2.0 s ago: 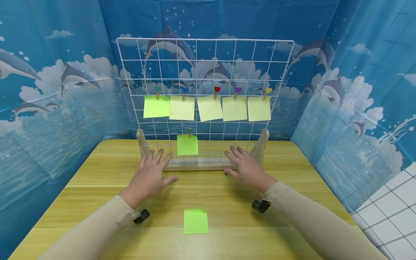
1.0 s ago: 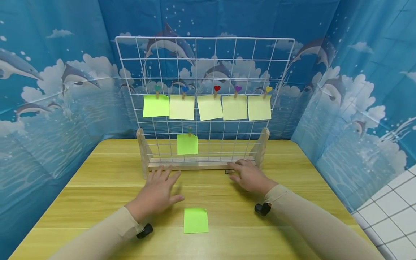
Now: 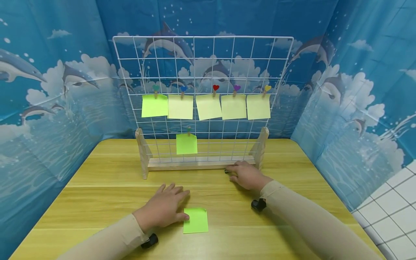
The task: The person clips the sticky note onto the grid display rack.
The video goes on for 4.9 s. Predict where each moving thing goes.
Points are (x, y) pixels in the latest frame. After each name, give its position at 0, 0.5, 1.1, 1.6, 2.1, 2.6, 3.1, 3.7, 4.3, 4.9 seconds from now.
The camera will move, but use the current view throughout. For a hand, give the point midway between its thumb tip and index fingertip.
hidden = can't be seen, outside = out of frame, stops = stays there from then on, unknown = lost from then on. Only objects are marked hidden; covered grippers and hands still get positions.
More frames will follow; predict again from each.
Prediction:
green sticky note: (196, 220) (196, 220) (195, 221) (195, 222) (196, 223) (196, 224) (196, 224) (196, 224) (198, 206) (201, 180)
left hand: (196, 205) (195, 212) (195, 216) (195, 217) (195, 218) (196, 218) (197, 218) (197, 214) (199, 197) (202, 172)

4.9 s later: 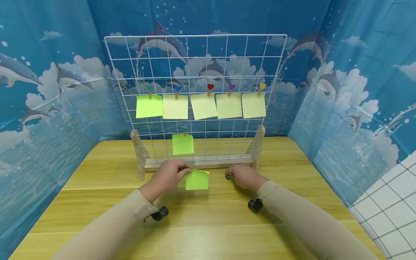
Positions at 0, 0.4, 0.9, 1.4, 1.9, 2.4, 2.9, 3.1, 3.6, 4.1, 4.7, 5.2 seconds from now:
green sticky note: (198, 180) (199, 170) (200, 160) (201, 152) (202, 147) (203, 145) (204, 144) stops
wooden clip with dark green heart: (228, 177) (228, 177) (228, 177) (228, 177) (228, 177) (228, 177) (228, 177) (229, 177) (228, 177) (230, 176) (230, 169) (226, 158)
left hand: (199, 171) (200, 161) (202, 150) (203, 141) (204, 136) (205, 134) stops
right hand: (235, 176) (235, 176) (235, 176) (235, 176) (235, 176) (235, 176) (235, 176) (235, 176) (234, 177) (235, 177) (234, 171) (229, 160)

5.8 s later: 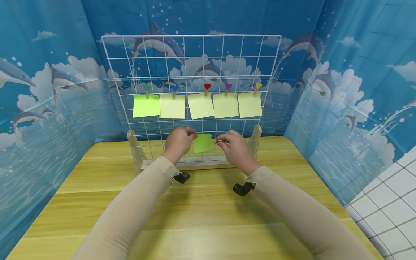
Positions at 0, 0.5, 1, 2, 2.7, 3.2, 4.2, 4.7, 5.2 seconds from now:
wooden clip with dark green heart: (217, 142) (211, 134) (210, 132) (209, 131) stops
right hand: (223, 142) (215, 134) (214, 131) (213, 130) (213, 129) (212, 128) (211, 128) (211, 129) (216, 133)

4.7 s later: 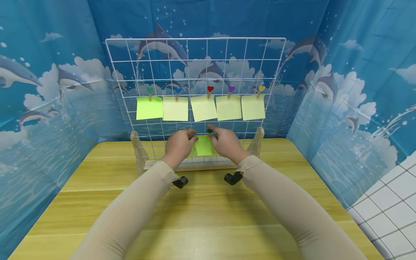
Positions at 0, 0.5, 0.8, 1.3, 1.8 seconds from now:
left hand: (205, 136) (199, 138) (196, 139) (188, 142) (181, 147)
right hand: (214, 130) (219, 134) (221, 136) (226, 140) (232, 144)

